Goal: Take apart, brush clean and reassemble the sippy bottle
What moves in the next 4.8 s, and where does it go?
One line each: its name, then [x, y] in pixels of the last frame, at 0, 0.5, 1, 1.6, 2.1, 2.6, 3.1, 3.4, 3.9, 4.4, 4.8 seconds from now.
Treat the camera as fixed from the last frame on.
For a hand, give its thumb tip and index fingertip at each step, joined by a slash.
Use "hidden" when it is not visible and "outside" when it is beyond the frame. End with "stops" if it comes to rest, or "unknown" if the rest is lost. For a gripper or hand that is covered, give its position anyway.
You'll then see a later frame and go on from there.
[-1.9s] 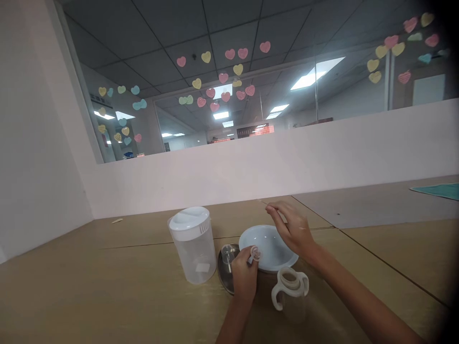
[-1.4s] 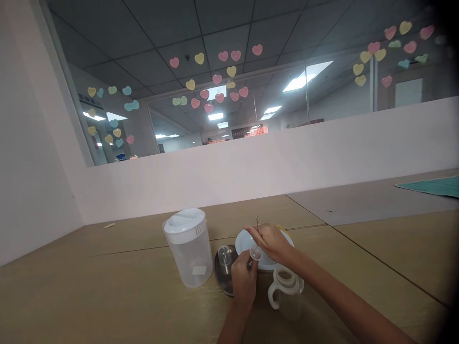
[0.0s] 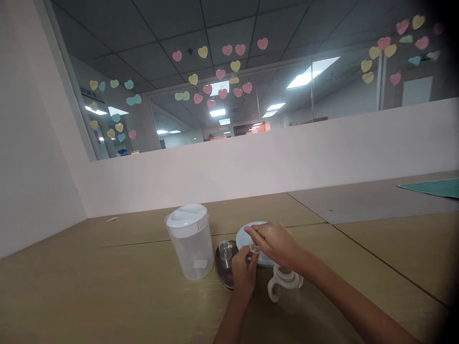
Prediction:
clear silicone nipple with straw: [255, 248] hidden hidden hidden [258, 248] [257, 246] [263, 248] [265, 248] [270, 258] [270, 257] [260, 252]
left hand: [255, 249]/[259, 255] [258, 249]/[264, 257] [257, 247]/[264, 252] [260, 252]/[266, 263] [260, 249]/[265, 259] [260, 249]/[266, 253] [265, 251]/[271, 256] [266, 251]/[271, 252] [272, 261]/[275, 266] [270, 261]/[274, 267] [264, 256]/[268, 258]
right hand: [248, 232]/[254, 245] [247, 236]/[254, 249] [249, 234]/[262, 253] unknown

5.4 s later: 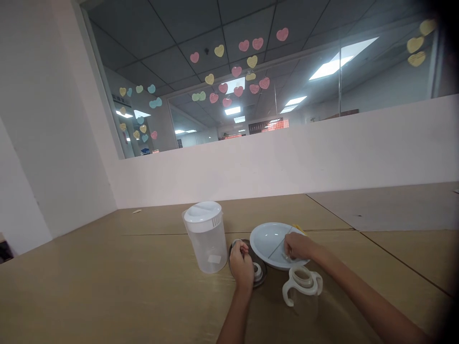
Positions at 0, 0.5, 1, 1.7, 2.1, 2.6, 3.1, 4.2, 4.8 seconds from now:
clear silicone nipple with straw: [285, 250] [282, 215] [284, 250] [264, 244] [269, 246] [266, 248] [284, 227] hidden [294, 257]
white screw collar ring: [257, 271] hidden hidden [270, 245] [269, 246] [265, 248] [293, 228] [286, 247] [294, 263]
clear sippy bottle with white handles: [303, 289] [303, 289] [303, 289] [303, 289] [303, 289] [303, 289] [305, 284] [297, 279] [295, 277]
left hand: [244, 253]/[249, 251] [250, 262]/[255, 256] [245, 252]/[249, 250] [263, 258]/[270, 257] [261, 251]/[263, 249] [257, 249]/[260, 249] [295, 280]/[281, 250] [302, 286]/[282, 247] [299, 284]/[288, 261]
right hand: [294, 254]/[290, 258] [282, 219]/[280, 222] [298, 255]/[284, 248] [285, 269]/[265, 235] [271, 250]/[264, 243] [268, 246]/[263, 245] [292, 235]/[283, 229] [288, 256]/[282, 250] [298, 256]/[292, 259]

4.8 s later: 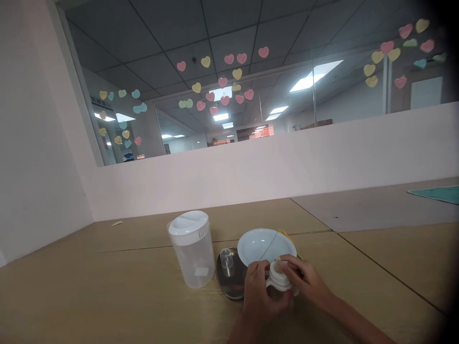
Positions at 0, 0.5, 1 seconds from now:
right hand: [283, 264]/[278, 267] [288, 277]/[287, 283] [286, 290]/[280, 284]

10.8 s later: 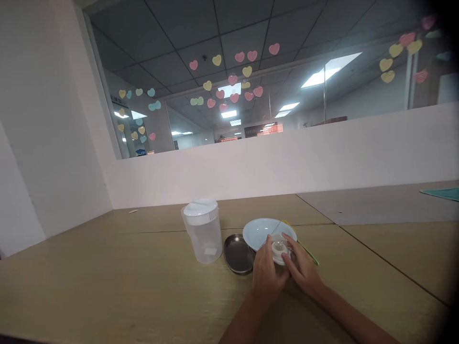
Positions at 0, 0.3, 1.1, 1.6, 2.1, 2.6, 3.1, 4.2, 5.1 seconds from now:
clear plastic dome cap: [279, 243] [279, 243] [281, 242] [282, 243] [283, 244] [284, 243] [284, 245] [294, 234] [260, 236]
right hand: [285, 255]/[283, 236] [285, 254]/[284, 235] [285, 254]/[285, 235] [282, 254]/[282, 240] [282, 253]/[283, 241] [284, 252]/[284, 241] [283, 254]/[284, 240] [296, 238]/[297, 224] [285, 248]/[280, 238]

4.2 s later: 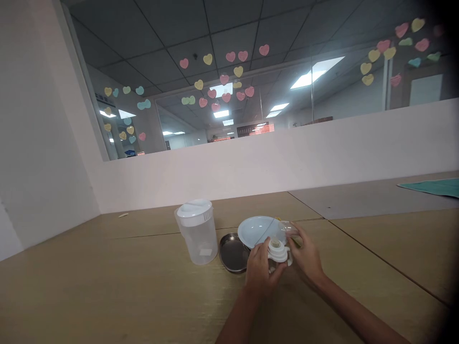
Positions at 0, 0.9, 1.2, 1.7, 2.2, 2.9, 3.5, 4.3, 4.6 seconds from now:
clear silicone nipple with straw: [276, 244] [275, 242] [274, 242] [275, 242] [275, 249] [302, 234] [284, 231] [286, 227] [287, 228]
white screw collar ring: [277, 249] [276, 248] [275, 247] [275, 246] [276, 250] [303, 231] [284, 231] stops
clear plastic dome cap: [287, 231] [255, 235] stops
right hand: [289, 235]/[290, 222] [279, 245]/[275, 236] [278, 250]/[274, 233] [282, 246]/[282, 231] [277, 255]/[273, 243] [298, 238]/[305, 226] [283, 235]/[282, 228] [287, 231]/[283, 230] [287, 232]/[283, 230]

